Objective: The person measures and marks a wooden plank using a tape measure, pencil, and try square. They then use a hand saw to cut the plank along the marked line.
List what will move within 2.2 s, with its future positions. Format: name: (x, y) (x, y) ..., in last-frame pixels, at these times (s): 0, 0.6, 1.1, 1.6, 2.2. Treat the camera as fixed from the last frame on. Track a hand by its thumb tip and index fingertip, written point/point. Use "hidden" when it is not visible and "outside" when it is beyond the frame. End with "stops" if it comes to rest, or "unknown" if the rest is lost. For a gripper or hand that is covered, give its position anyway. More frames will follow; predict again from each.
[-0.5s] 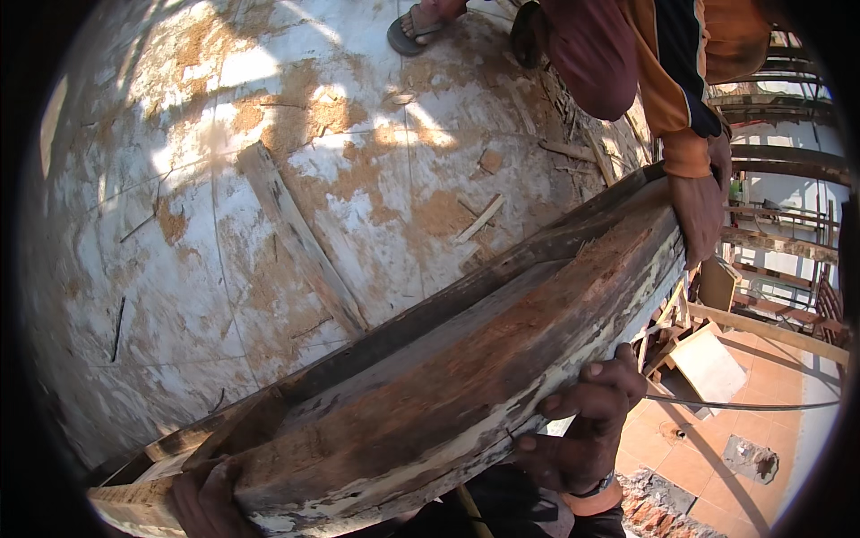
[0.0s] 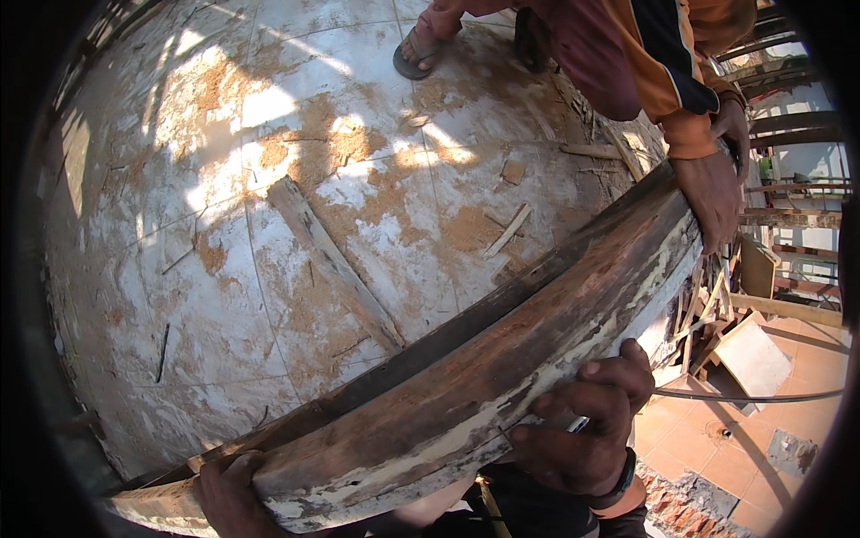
weathered wooden door panel: (450, 381) (442, 389) (432, 395) (442, 383) (486, 379)
left hand: (333, 505)/(249, 450) (330, 501)/(247, 452) outside/(290, 488) outside/(288, 490) outside/(280, 478)
right hand: (502, 453)/(505, 445) (500, 450)/(494, 448) (550, 474)/(583, 459) (552, 506)/(557, 493) (512, 454)/(529, 475)

